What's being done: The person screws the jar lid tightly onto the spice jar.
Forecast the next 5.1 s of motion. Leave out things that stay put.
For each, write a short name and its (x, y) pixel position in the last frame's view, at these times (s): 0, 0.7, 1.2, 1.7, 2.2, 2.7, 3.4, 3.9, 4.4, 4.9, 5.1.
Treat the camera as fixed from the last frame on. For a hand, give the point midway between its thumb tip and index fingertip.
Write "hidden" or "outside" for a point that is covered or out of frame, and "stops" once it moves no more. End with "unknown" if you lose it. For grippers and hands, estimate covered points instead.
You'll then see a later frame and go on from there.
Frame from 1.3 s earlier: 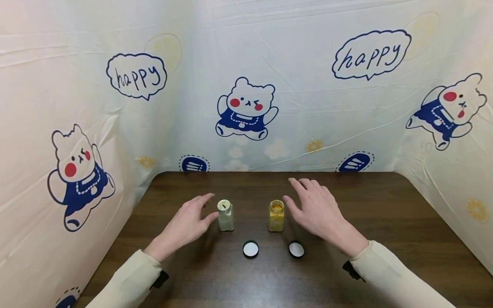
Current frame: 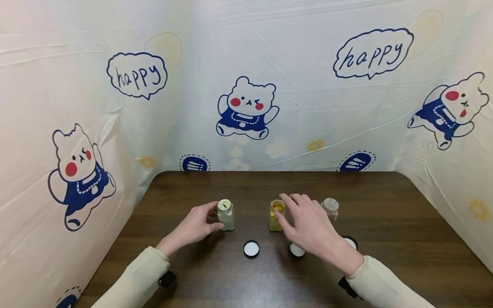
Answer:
right hand: (271, 205) (264, 216) (258, 225) (249, 240) (244, 245) (242, 250) stops

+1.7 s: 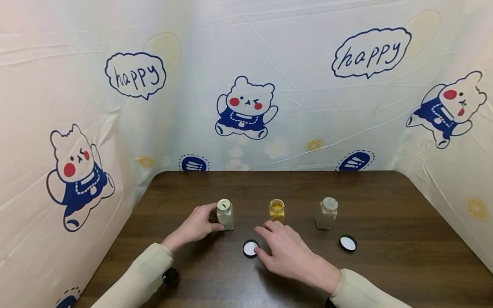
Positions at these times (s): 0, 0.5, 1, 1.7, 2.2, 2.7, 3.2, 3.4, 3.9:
right hand: (249, 240) (244, 245) (241, 249) stops

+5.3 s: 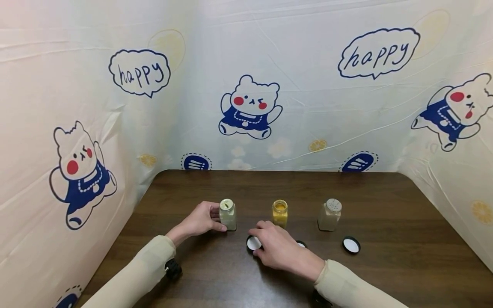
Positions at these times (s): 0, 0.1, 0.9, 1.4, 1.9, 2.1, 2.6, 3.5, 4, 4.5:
black jar lid with white liner: (254, 244) (253, 243) (250, 235) (247, 229) (245, 223) (245, 221) (244, 217) (242, 214) stops
right hand: (245, 244) (245, 243) (241, 237) (238, 232) (236, 225) (235, 223) (234, 218) (232, 214) stops

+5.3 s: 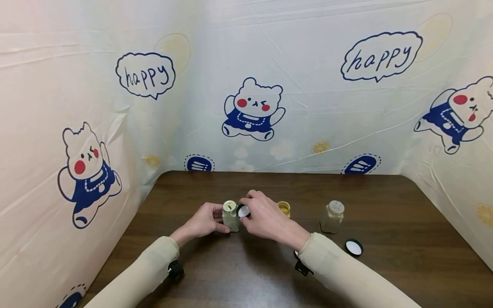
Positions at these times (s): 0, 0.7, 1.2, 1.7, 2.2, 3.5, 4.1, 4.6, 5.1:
black jar lid with white liner: (243, 211) (242, 210) (239, 206) (234, 205) (231, 205) stops
right hand: (234, 210) (230, 208) (226, 206) (221, 204) (218, 203) (217, 206) (217, 207) (221, 200) (223, 202)

